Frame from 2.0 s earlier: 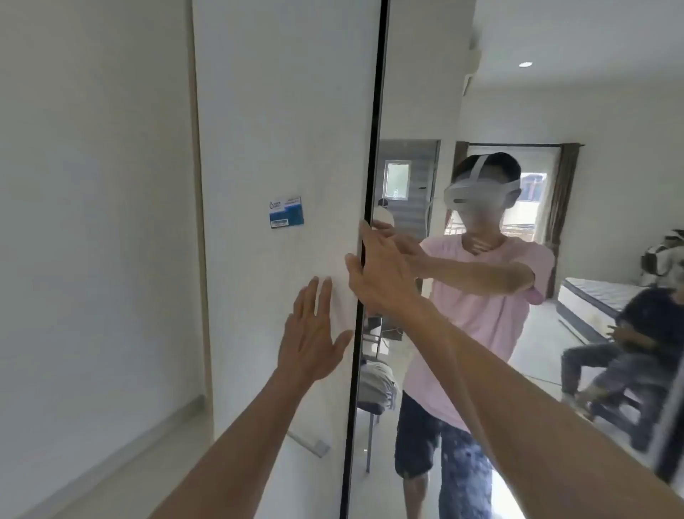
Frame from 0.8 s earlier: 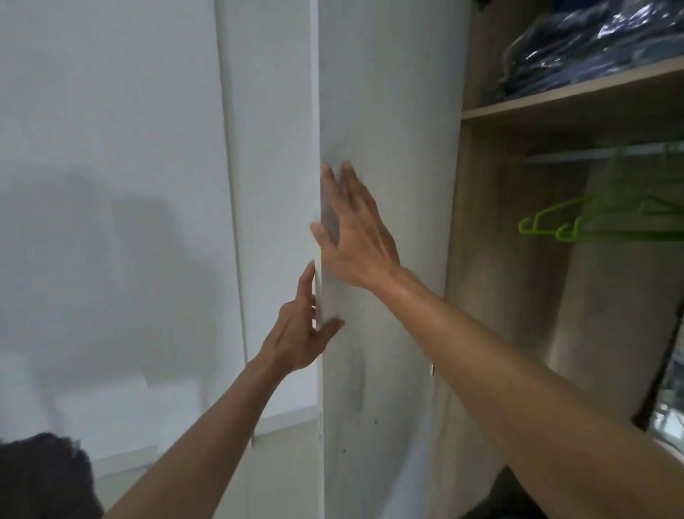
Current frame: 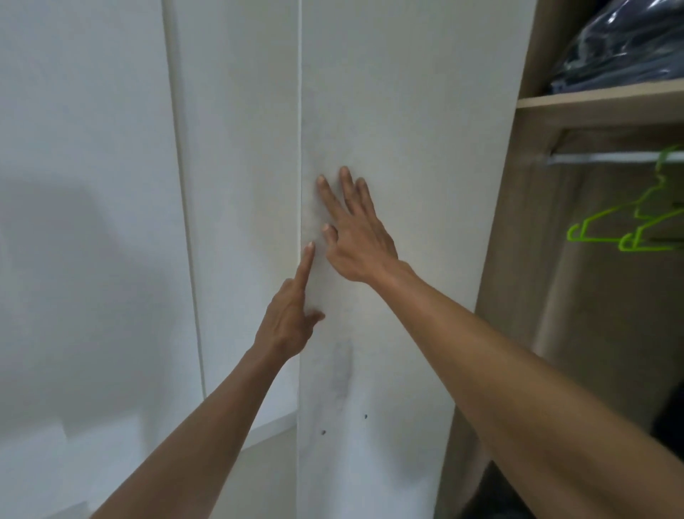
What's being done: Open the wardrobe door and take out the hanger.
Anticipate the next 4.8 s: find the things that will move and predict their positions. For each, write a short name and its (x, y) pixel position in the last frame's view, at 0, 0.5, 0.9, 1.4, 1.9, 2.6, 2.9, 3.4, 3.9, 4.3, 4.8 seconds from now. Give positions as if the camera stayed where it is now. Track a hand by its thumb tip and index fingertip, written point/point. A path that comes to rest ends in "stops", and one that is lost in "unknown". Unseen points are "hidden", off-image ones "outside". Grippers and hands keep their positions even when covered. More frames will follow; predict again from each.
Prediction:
white wardrobe door: (395, 257) (398, 279) (506, 256) stops
left hand: (323, 312)/(305, 242) (342, 325)/(318, 267) (542, 393)/(520, 332) outside outside unknown
right hand: (329, 223)/(327, 174) (451, 256)/(453, 211) outside outside outside unknown

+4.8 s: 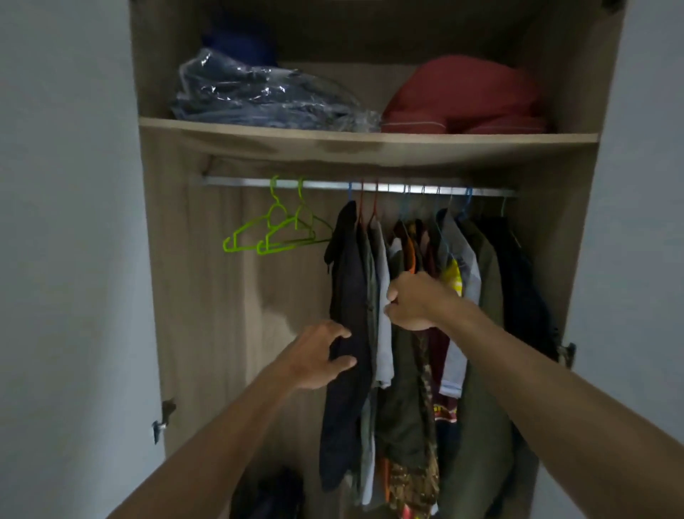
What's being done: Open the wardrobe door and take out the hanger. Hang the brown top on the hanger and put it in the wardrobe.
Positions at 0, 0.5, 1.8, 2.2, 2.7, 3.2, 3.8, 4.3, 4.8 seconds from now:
green plastic hanger: (294, 232) (297, 232) (320, 229) (327, 250) (310, 277) (232, 328) outside hidden hidden
left hand: (354, 357)/(347, 330) (256, 226)/(257, 223) (262, 182)/(261, 178) (255, 192)/(255, 178) (219, 228)/(210, 222) (111, 318)/(89, 298) unknown
right hand: (386, 306)/(392, 300) (294, 233)/(301, 237) (305, 192)/(301, 183) (305, 210)/(304, 204) (296, 232)/(292, 228) (213, 272)/(211, 266) outside unknown

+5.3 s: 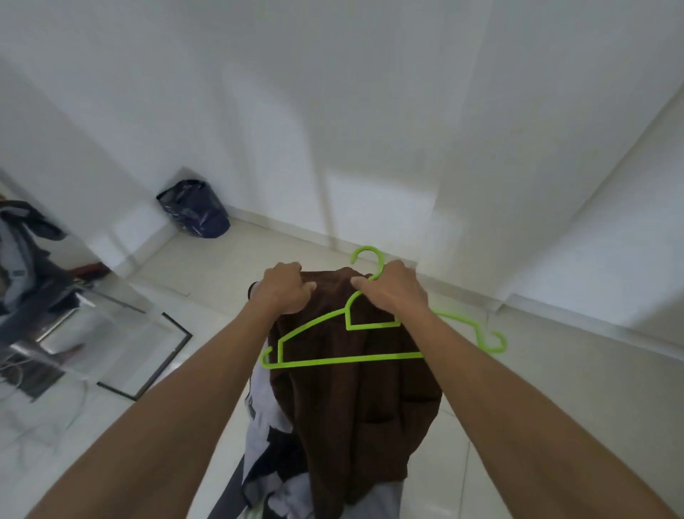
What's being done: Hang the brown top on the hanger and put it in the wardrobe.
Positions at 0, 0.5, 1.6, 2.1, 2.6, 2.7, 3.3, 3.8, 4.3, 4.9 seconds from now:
green plastic hanger: (374, 326) (358, 326) hidden outside outside hidden hidden hidden hidden outside
brown long-sleeved top: (353, 391) (353, 385) outside (404, 492) (326, 471) (339, 488) outside (394, 513) (301, 448) (290, 428)
left hand: (314, 281)/(297, 275) (317, 287)/(306, 277) (518, 417)/(484, 431) unknown
right hand: (352, 277)/(377, 280) (347, 276)/(354, 282) unknown

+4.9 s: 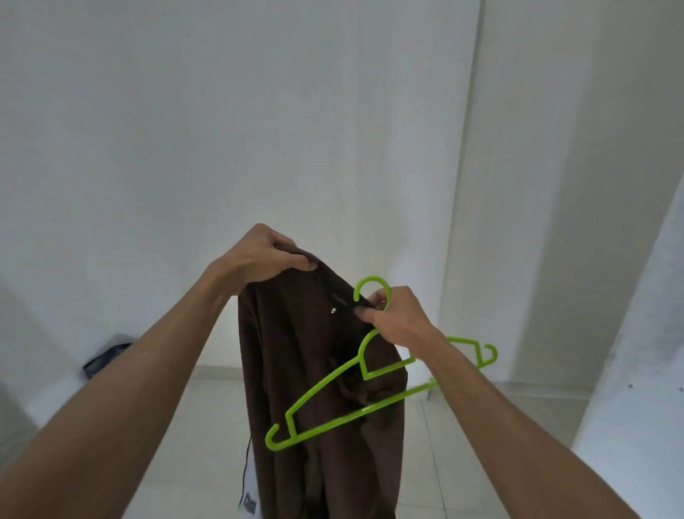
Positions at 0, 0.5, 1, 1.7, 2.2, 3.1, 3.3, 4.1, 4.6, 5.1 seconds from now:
green plastic hanger: (385, 375) (401, 346) (415, 350) (352, 318) (352, 297) (319, 289) (312, 296) (306, 302) (312, 296) (373, 247)
brown long-sleeved top: (321, 396) (349, 426) (341, 413) (314, 418) (327, 400) (336, 395) (348, 397) (321, 402) (325, 397) (377, 374)
left hand: (317, 265)/(309, 269) (297, 316)/(293, 317) (317, 286)/(317, 291) (325, 273)/(324, 283) (334, 251)/(330, 270) (302, 253)/(299, 286) (305, 266)/(291, 291) (312, 255)/(277, 276) (317, 242)/(282, 262) (278, 286)/(264, 269)
right hand: (356, 312)/(365, 315) (355, 291)/(359, 293) (371, 286)/(391, 295) (358, 238)/(347, 253) (350, 225)/(353, 226) (399, 270)/(394, 279) (422, 258)/(424, 269) (391, 293)/(385, 299) (359, 276)/(354, 284) (426, 227)/(423, 240)

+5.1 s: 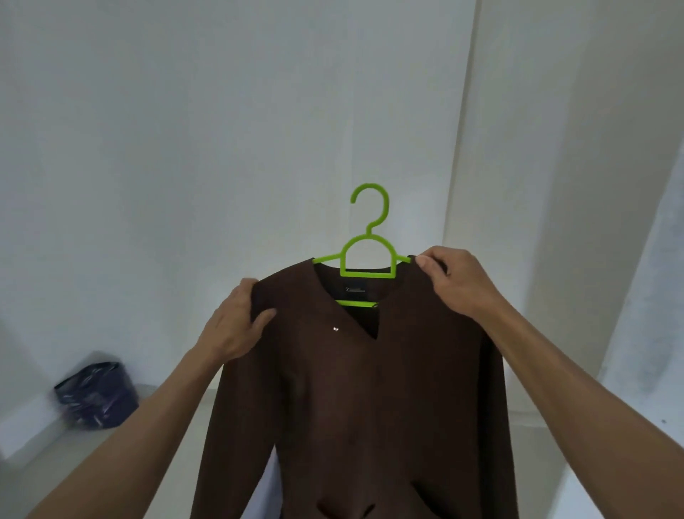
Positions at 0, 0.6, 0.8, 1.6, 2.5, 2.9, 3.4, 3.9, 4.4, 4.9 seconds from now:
green plastic hanger: (368, 273) (385, 276) (377, 274) (354, 282) (368, 267) (364, 276) (361, 295) (390, 274) (415, 282) (409, 278)
brown long-sleeved top: (369, 401) (369, 399) (364, 398) (359, 399) (361, 388) (358, 390) (344, 404) (378, 405) (386, 409) (391, 412)
left hand: (273, 309)/(259, 291) (258, 258)/(260, 270) (296, 276)/(289, 264) (322, 249)/(319, 263) (290, 255)/(286, 262) (315, 259)/(307, 264) (310, 262)/(298, 279) (308, 281)/(306, 279) (313, 280)/(326, 265) (350, 262)/(353, 261)
right hand: (419, 256)/(417, 269) (434, 264)/(432, 281) (427, 261)/(425, 278) (397, 260)/(394, 271) (410, 247)/(406, 259) (409, 255)/(404, 266) (364, 197)/(350, 212) (397, 174)/(382, 179) (426, 179)/(411, 189) (467, 223)/(462, 222)

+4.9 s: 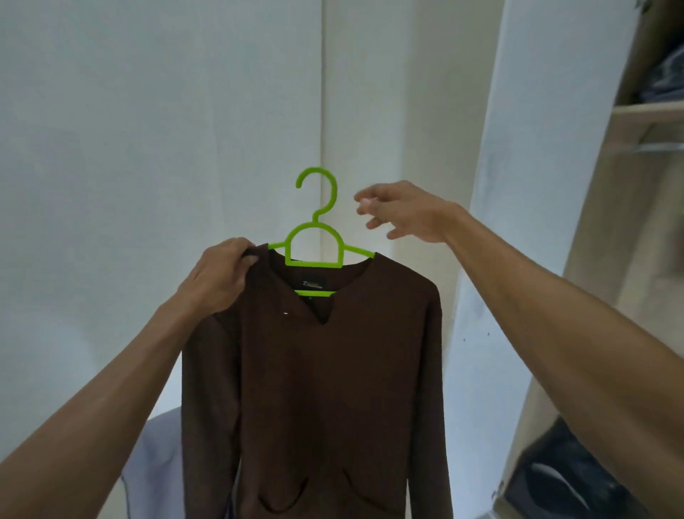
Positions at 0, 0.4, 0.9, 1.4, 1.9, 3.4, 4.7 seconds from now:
green plastic hanger: (314, 261) (345, 258) (535, 268) outside outside outside outside
brown long-sleeved top: (318, 391) (338, 393) (523, 400) outside outside outside outside
left hand: (251, 254)/(254, 254) (288, 253)/(290, 252) (455, 256)/(454, 261) (638, 254)/(639, 254) outside outside outside
right hand: (362, 204)/(354, 203) (421, 260)/(431, 280) (616, 278)/(622, 290) outside outside outside outside

